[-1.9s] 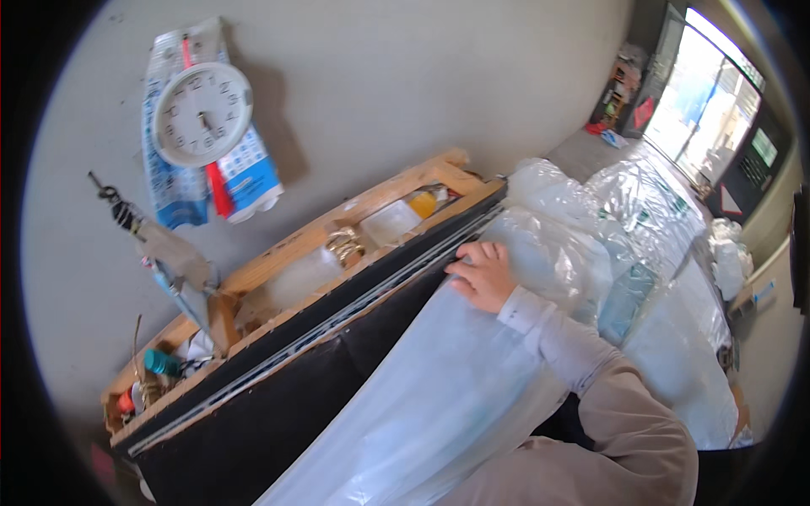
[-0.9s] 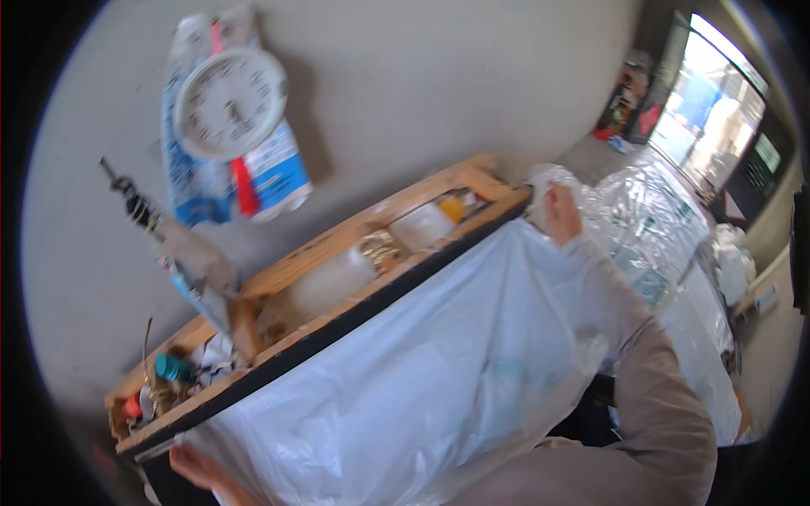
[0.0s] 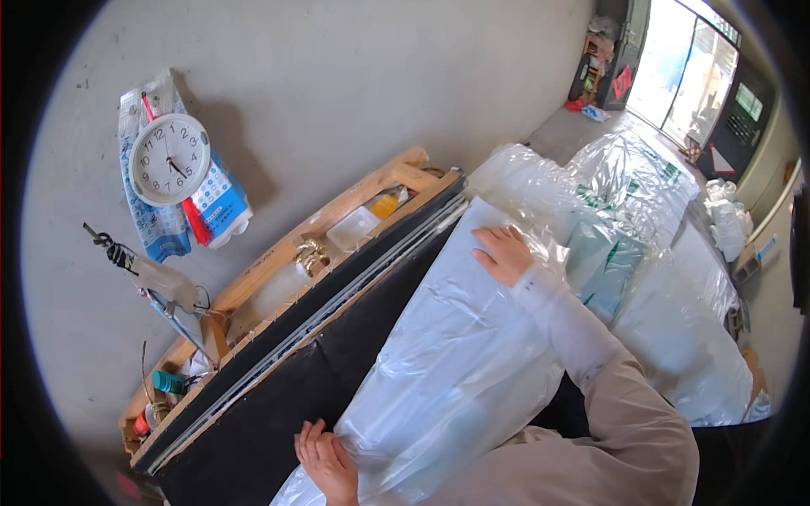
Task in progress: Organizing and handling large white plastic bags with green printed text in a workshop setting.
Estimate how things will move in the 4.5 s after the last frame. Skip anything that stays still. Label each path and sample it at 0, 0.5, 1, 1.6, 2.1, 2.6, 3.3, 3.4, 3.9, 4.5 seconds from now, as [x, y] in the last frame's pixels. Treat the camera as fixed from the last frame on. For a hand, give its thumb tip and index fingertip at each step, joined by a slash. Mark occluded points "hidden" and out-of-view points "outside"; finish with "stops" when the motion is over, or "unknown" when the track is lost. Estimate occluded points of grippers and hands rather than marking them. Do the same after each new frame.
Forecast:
white plastic bag with green print: [449, 373] [429, 404] [361, 398] [370, 375] [389, 427] [426, 397] [375, 494] [404, 479] [397, 488] [690, 268]
left hand: [330, 444]/[323, 438] outside [230, 410]/[228, 413] [247, 423]/[239, 421] [329, 501]/[314, 492] [382, 411]/[363, 390] outside outside [343, 505]/[324, 492] [611, 395]/[613, 385]
right hand: [476, 262]/[475, 240] [452, 292]/[454, 275] [451, 213]/[456, 207] [457, 200]/[467, 184] [397, 360]/[384, 327] [430, 428]/[414, 427] [496, 378]/[487, 374] [509, 362]/[500, 354] [474, 397]/[463, 392] [695, 241]/[688, 233]

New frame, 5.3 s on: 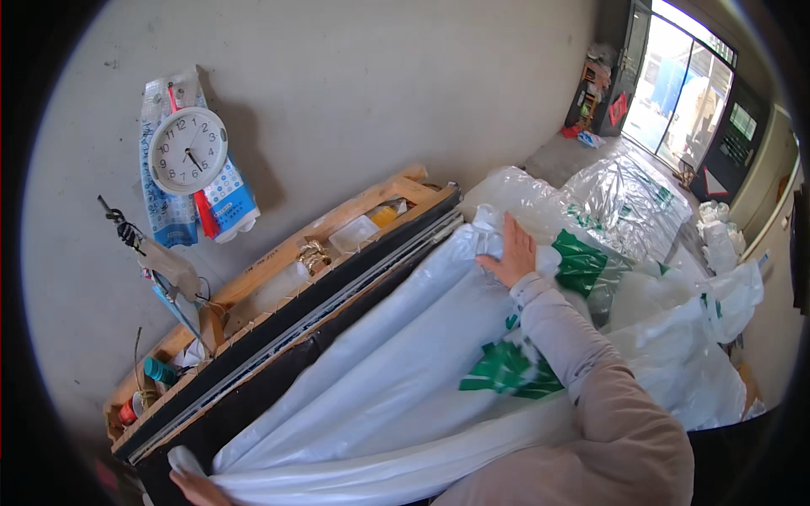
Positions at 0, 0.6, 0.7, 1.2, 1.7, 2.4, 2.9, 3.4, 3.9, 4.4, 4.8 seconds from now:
white plastic bag with green print: [418, 379] [411, 337] [409, 335] [426, 322] [427, 320] [423, 371] [423, 371] [377, 452] [656, 346] [317, 464] [317, 456]
white plastic bag with green print: [557, 240] [557, 240] [557, 240] [562, 247] [575, 233] [521, 246] [354, 324] [385, 280] [363, 381] [390, 373] [385, 361]
left hand: [182, 472]/[182, 473] [183, 455]/[170, 459] [258, 448]/[239, 439] [261, 413]/[232, 407] [274, 404]/[234, 387] [365, 283]/[362, 274] [159, 330]/[157, 305] [218, 435]/[211, 416] [186, 461]/[182, 449] [249, 466]/[216, 453] [243, 424]/[234, 418]
right hand: [493, 247]/[508, 219] [466, 285]/[480, 252] [456, 274]/[470, 247] [598, 264]/[602, 263] [587, 248]/[590, 234] [624, 232]/[626, 212] [493, 333]/[470, 297] [558, 308]/[546, 288] [437, 328]/[436, 299] [509, 223]/[506, 217] [331, 375]/[307, 371]

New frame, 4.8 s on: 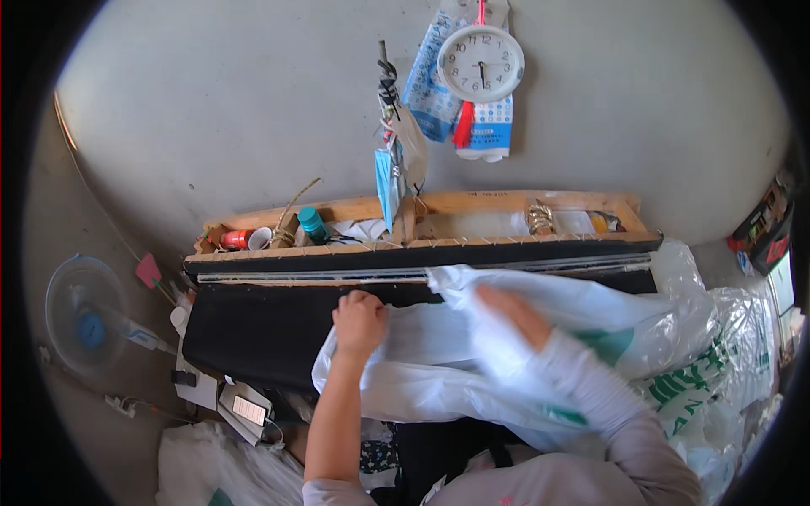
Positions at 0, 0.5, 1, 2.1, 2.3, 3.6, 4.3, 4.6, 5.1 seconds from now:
white plastic bag with green print: [405, 379] [378, 401] [371, 403] [712, 446] [712, 446] hidden hidden hidden hidden
white plastic bag with green print: [570, 335] [523, 343] [510, 347] [583, 352] [570, 352] [507, 379] [459, 341] [527, 332] [523, 364]
left hand: [378, 313]/[371, 303] [362, 302]/[360, 309] [364, 304]/[363, 313] [241, 325]/[235, 326] [231, 334]/[227, 339] [207, 367]/[212, 358] [254, 284]/[241, 279] [232, 255]/[226, 254] [294, 325]/[290, 310]
right hand: [501, 322]/[484, 305] [396, 356]/[384, 339] [385, 371]/[378, 336] [647, 327]/[663, 312] [637, 304]/[647, 290] [677, 259]/[681, 254] [693, 272]/[686, 275] [650, 248]/[654, 249] [585, 327]/[579, 326]

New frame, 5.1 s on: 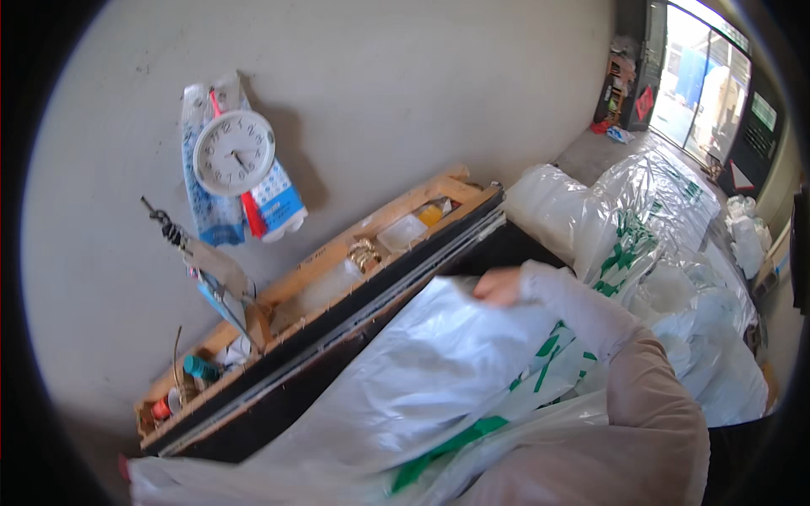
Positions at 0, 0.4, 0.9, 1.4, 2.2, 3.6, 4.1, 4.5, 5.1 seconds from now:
white plastic bag with green print: [424, 392] [383, 405] [398, 402] [390, 418] [395, 419] outside [450, 432] [497, 364] [475, 365]
left hand: [236, 457]/[227, 446] [402, 412]/[367, 386] [374, 460]/[364, 453] [352, 478]/[340, 474] [304, 477]/[284, 469] unknown
right hand: [475, 315]/[473, 315] [443, 445]/[426, 435] [522, 298]/[508, 284] [319, 421]/[299, 401] [321, 477]/[300, 476] outside [573, 215]/[563, 194] [631, 152]/[624, 139] [594, 292]/[592, 282]

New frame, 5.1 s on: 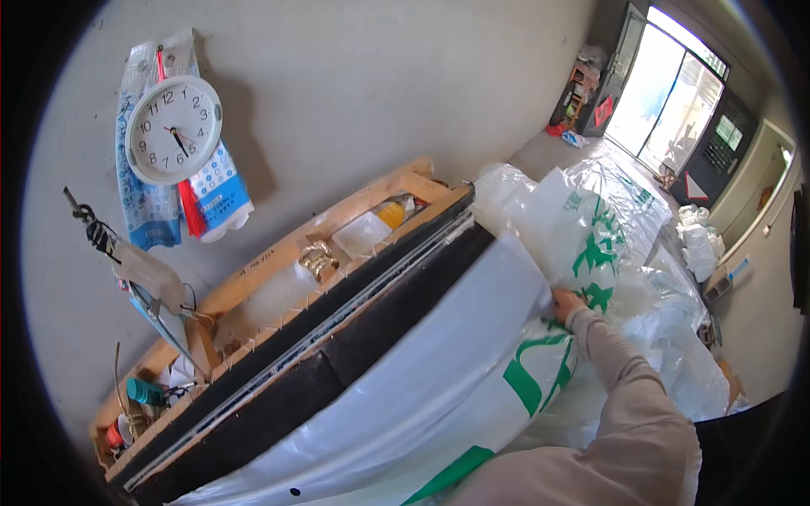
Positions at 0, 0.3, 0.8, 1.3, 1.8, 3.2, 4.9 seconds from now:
white plastic bag with green print: [443, 386] [406, 409] [310, 487] [310, 485] [316, 495] [555, 398] [357, 444]
right hand: [553, 298]/[551, 287] [480, 271]/[481, 249] outside outside outside [722, 174]/[726, 161] [487, 212]/[486, 206]

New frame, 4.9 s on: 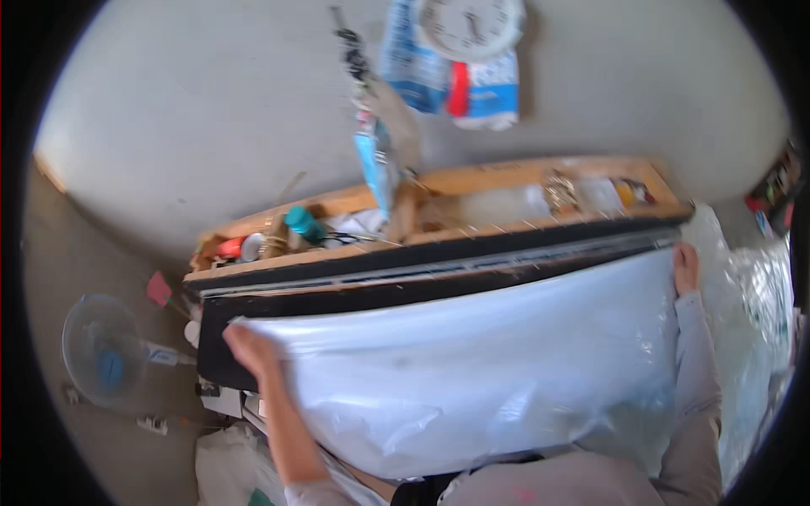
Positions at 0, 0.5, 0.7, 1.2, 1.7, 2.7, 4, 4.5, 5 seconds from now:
white plastic bag with green print: [481, 373] [465, 348] [523, 340] [556, 356] [587, 410] [630, 363] [581, 377] [458, 359] [484, 351]
left hand: [222, 352]/[223, 348] [258, 302]/[247, 302] [245, 310]/[236, 311] [361, 349]/[343, 345] [466, 375]/[471, 353] [260, 356]/[259, 355] unknown
right hand: [677, 237]/[678, 232] [686, 221]/[671, 227] [668, 210]/[658, 215] [640, 256]/[647, 237] [549, 366]/[549, 341] [708, 222]/[720, 194] [624, 279]/[630, 262] [662, 228]/[664, 225] [681, 219]/[679, 215]

